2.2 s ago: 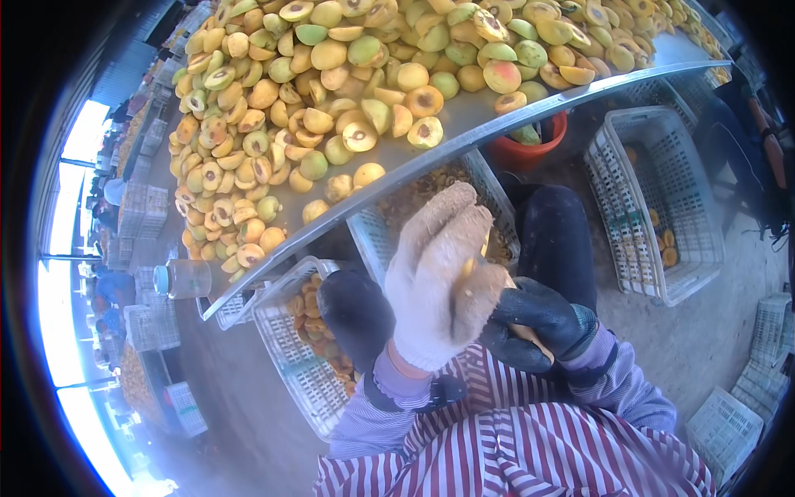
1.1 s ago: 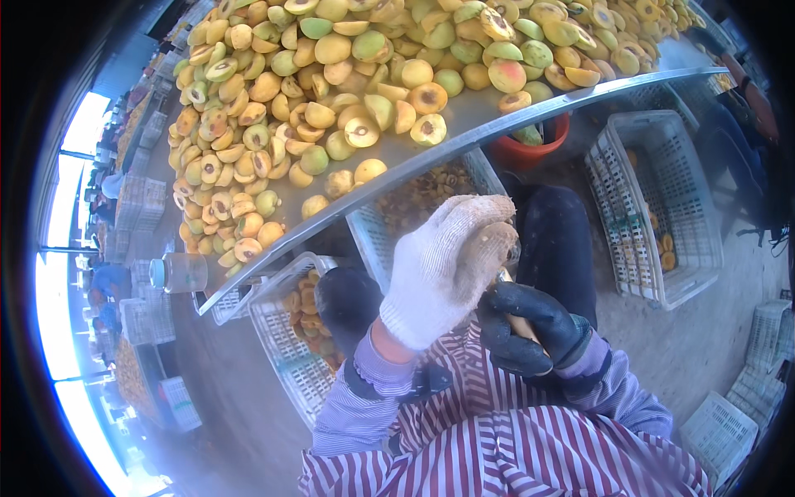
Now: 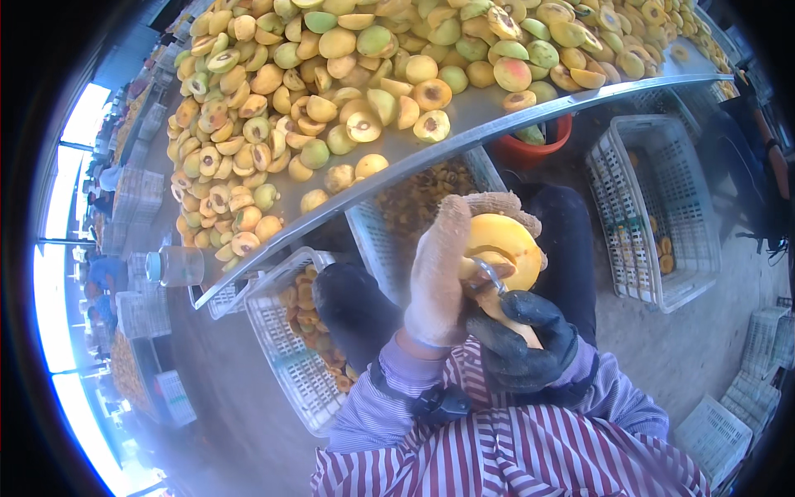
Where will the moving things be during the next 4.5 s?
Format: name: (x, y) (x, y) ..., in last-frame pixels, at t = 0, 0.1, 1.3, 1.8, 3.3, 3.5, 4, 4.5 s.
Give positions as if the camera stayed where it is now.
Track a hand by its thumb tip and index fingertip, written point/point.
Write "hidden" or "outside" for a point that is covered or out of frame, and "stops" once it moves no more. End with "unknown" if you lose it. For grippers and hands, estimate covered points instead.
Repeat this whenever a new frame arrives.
wooden-handled pitting knife: (497, 302) (504, 316) (483, 274) (469, 274) (489, 291) (505, 281) (477, 297) (496, 301)
yellow peach half: (502, 252) (475, 241) hidden hidden hidden hidden hidden hidden
yellow peach half: (363, 127) (363, 127) (383, 132) (400, 203) (451, 268) (452, 278) (438, 270) (457, 263)
left hand: (442, 199)/(503, 205) (419, 201)/(490, 202) (383, 130)/(358, 130) (395, 203)/(387, 175) (440, 260)/(419, 210) (450, 278)/(437, 233) (397, 260)/(421, 235) (450, 281)/(447, 233)
right hand: (516, 295)/(517, 348) (521, 303)/(520, 356) (486, 261)/(489, 296) (470, 280)/(461, 287) (468, 309)/(462, 311) (478, 306)/(470, 304) (461, 325)/(456, 309) (470, 342)/(451, 329)

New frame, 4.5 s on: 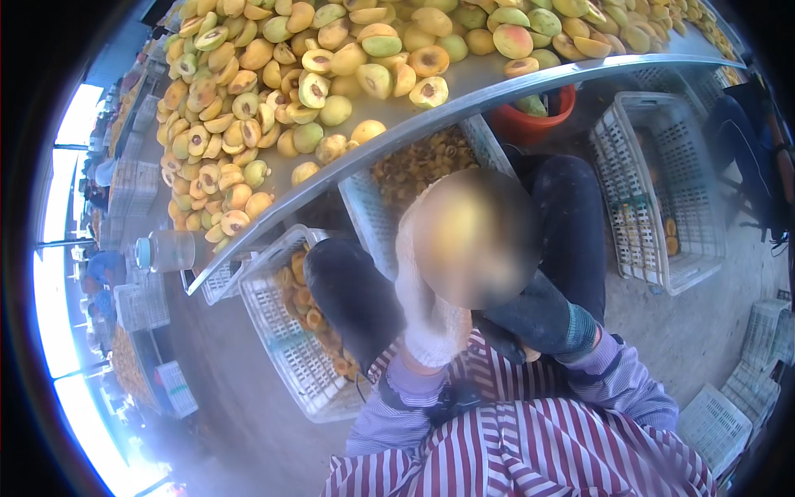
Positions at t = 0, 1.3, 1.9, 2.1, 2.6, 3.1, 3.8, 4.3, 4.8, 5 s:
wooden-handled pitting knife: (501, 273) hidden (518, 250) (491, 274) (484, 277) (506, 271) (490, 247) (503, 204) (524, 208) (525, 207)
yellow peach half: (457, 227) (467, 236) (449, 254) (445, 237) (455, 245) (474, 233) (440, 214) (440, 236) (462, 207) (466, 205)
left hand: (450, 248)/(446, 195) (433, 236)/(443, 209) (463, 246)/(453, 210) (416, 215)/(433, 190) (424, 248)/(435, 202) (479, 241)/(486, 199) (420, 186)/(446, 151) (438, 233)/(436, 157) (448, 238)/(435, 171) (461, 227)/(426, 169)
right hand: (472, 319)/(452, 304) (472, 296)/(468, 308) (491, 277)/(478, 267) (472, 302)/(463, 285) (461, 307)/(454, 305) (481, 288)/(483, 329) (462, 267)/(472, 315) (465, 222)/(469, 201) (488, 230)/(483, 195) (487, 230)/(487, 200)

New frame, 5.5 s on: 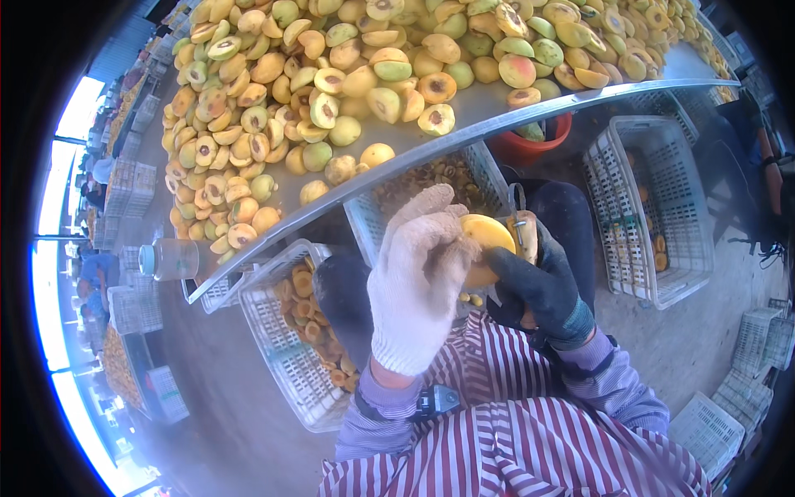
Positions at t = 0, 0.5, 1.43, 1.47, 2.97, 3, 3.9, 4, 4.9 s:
wooden-handled pitting knife: (525, 237) (525, 233) (515, 253) (515, 253) (503, 299) (506, 300) (518, 294) (526, 307) (515, 310)
yellow peach half: (483, 245) (472, 242) (472, 252) (472, 252) (487, 275) (490, 275) (505, 270) (507, 270) (522, 268)
left hand: (469, 244)/(454, 226) (473, 258)/(463, 194) (480, 254)/(480, 230) (480, 254)/(480, 230) (489, 259)/(501, 222) (489, 258)/(503, 222) (512, 250)/(521, 222) (522, 261)/(529, 232) (525, 259)/(542, 241)
right hand: (493, 252)/(487, 234) (504, 244)/(487, 238) (474, 282)/(498, 239) (473, 283)/(497, 240) (479, 323)/(484, 333) (479, 323)/(485, 334) (511, 314)/(516, 348) (521, 323)/(530, 353) (516, 324)/(535, 356)

